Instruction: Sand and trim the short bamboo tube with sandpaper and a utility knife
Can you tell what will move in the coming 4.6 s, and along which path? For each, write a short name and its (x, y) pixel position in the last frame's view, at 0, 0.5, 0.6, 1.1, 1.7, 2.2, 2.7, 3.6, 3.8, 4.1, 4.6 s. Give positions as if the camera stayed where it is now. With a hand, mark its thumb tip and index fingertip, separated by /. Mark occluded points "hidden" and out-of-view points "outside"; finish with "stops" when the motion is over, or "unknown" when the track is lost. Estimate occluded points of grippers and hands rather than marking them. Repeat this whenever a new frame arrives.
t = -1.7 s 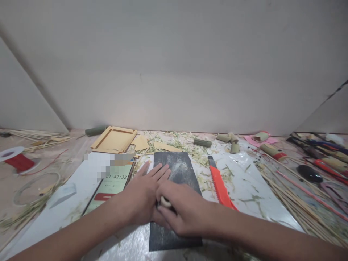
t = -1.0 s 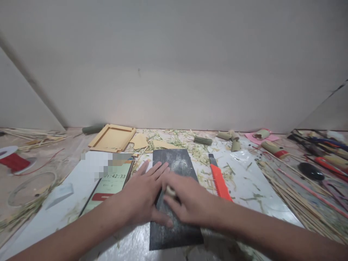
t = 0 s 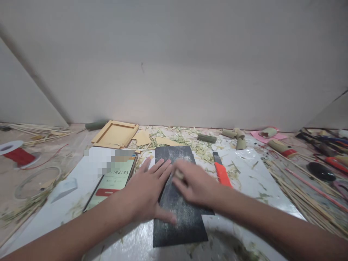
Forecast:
short pale bamboo tube: (179, 175) (175, 189) (173, 193) (185, 159) (186, 166) (186, 164) (186, 169) (184, 166) (176, 192) (184, 162) (184, 162)
left hand: (178, 225)/(175, 167) (177, 223)/(175, 169) (178, 222)/(175, 168) (178, 225)/(174, 166) (182, 169)/(177, 146) (180, 170)/(183, 156) (176, 174)/(176, 151) (169, 212)/(170, 162) stops
right hand: (175, 179)/(174, 175) (172, 185)/(172, 182) (172, 192)/(170, 186) (182, 162)/(182, 159) (186, 157)/(183, 157) (183, 171)/(185, 158) (185, 176)/(180, 166) (182, 173)/(185, 177) (177, 187)/(180, 189) (184, 162)/(186, 165) (182, 166)/(185, 165)

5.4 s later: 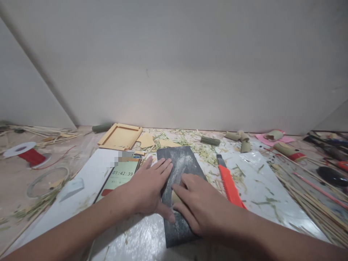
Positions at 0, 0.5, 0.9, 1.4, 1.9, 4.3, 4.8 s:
short pale bamboo tube: (177, 197) (193, 167) (194, 167) (194, 167) (194, 167) (193, 194) (237, 139)
smartphone showing a timer: (117, 181) (117, 181) (117, 181) (119, 185) (88, 183) (98, 188) (98, 188)
left hand: (176, 214)/(174, 165) (177, 205)/(176, 161) (104, 146)/(102, 133) (135, 189)/(122, 157) (107, 181)/(95, 148) (207, 189)/(198, 198) unknown
right hand: (179, 190)/(183, 193) (195, 158)/(192, 151) unknown

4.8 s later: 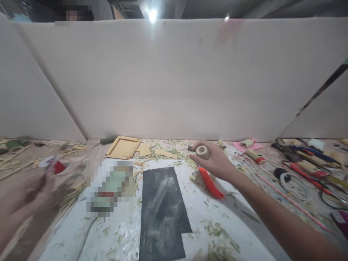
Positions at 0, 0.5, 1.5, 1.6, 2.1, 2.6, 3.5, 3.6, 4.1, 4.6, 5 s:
short pale bamboo tube: (203, 152) (197, 161) (170, 183) (169, 181) (173, 180) (171, 177) (168, 180) (160, 203) (163, 192) (166, 182) (164, 198)
dark sandpaper sheet: (163, 207) (163, 207) (165, 211) (168, 206) (169, 205) (169, 205) (170, 206) (168, 208) (171, 205) stops
right hand: (189, 157)/(192, 153) (196, 146)/(193, 156) (169, 184)/(165, 178) (169, 185)/(164, 181) (167, 192)/(163, 189) (169, 182)/(166, 179) (164, 192)/(157, 183) (163, 194)/(156, 185) (162, 193)/(154, 185) (163, 193)/(156, 187) (165, 192)/(156, 185)

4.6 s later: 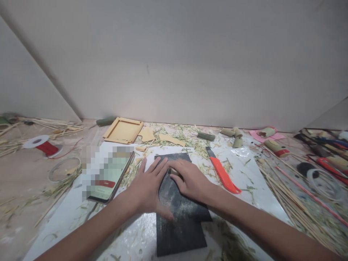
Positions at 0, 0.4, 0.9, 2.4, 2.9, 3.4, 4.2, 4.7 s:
short pale bamboo tube: (173, 172) (170, 190) (168, 195) (173, 170) (185, 153) (180, 167) (183, 162) (177, 166)
dark sandpaper sheet: (179, 199) (179, 200) (177, 199) (178, 198) (180, 164) (180, 169) (182, 166) (181, 167)
left hand: (171, 217)/(170, 166) (173, 215)/(171, 165) (172, 213)/(171, 164) (169, 211)/(169, 163) (168, 205)/(165, 158) (176, 171)/(179, 161) (178, 199)/(177, 176) (176, 205)/(177, 176)
right hand: (171, 185)/(162, 177) (172, 184)/(162, 176) (172, 186)/(163, 181) (167, 186)/(163, 179) (181, 155)/(183, 150) (181, 168)/(184, 161) (181, 162)/(181, 160) (180, 160)/(183, 163)

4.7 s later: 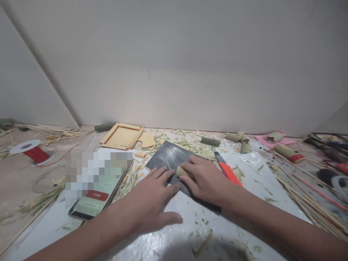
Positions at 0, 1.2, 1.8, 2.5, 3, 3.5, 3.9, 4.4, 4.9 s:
short pale bamboo tube: (183, 173) (188, 156) (187, 159) (187, 158) (188, 156) (183, 163) (185, 159) (183, 159) (180, 168)
left hand: (183, 223)/(183, 186) (184, 230)/(182, 185) (185, 237)/(182, 186) (185, 245)/(182, 186) (184, 246)/(183, 186) (187, 247)/(183, 185) (187, 249)/(183, 186) (186, 250)/(182, 188) (187, 246)/(182, 189)
right hand: (185, 166)/(189, 170) (184, 162)/(189, 163) (185, 159)/(188, 163) (184, 164)/(187, 163) (184, 160)/(189, 161) (182, 164)/(187, 162) (180, 163)/(186, 166) (182, 158)/(186, 160) (179, 163)/(185, 169)

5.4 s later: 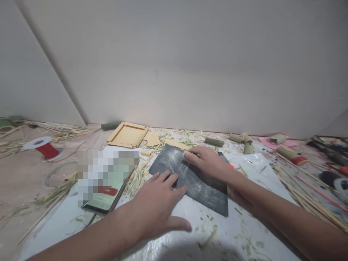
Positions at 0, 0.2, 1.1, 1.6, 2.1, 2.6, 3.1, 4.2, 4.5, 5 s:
short pale bamboo tube: (188, 156) (191, 161) (191, 169) (184, 178) (184, 178) (184, 166) (184, 166) (190, 162) (185, 160) (184, 175)
dark sandpaper sheet: (190, 177) (199, 194) (200, 198) (195, 199) (195, 197) (197, 195) (197, 196) (198, 206) stops
left hand: (197, 231)/(187, 191) (188, 176)/(181, 177) (180, 163)/(179, 162) (182, 208)/(173, 169) (183, 208)/(172, 171) (183, 210)/(173, 171) (183, 210)/(172, 171) (177, 159)/(176, 165) (182, 177)/(176, 160) (182, 217)/(173, 167)
right hand: (186, 151)/(193, 163) (187, 147)/(188, 164) (186, 155)/(183, 165) (183, 178)/(186, 176) (180, 179)/(186, 182) (179, 173)/(185, 181) (178, 172)/(183, 178) (202, 159)/(185, 163) (188, 171)/(180, 155) (184, 187)/(177, 168)

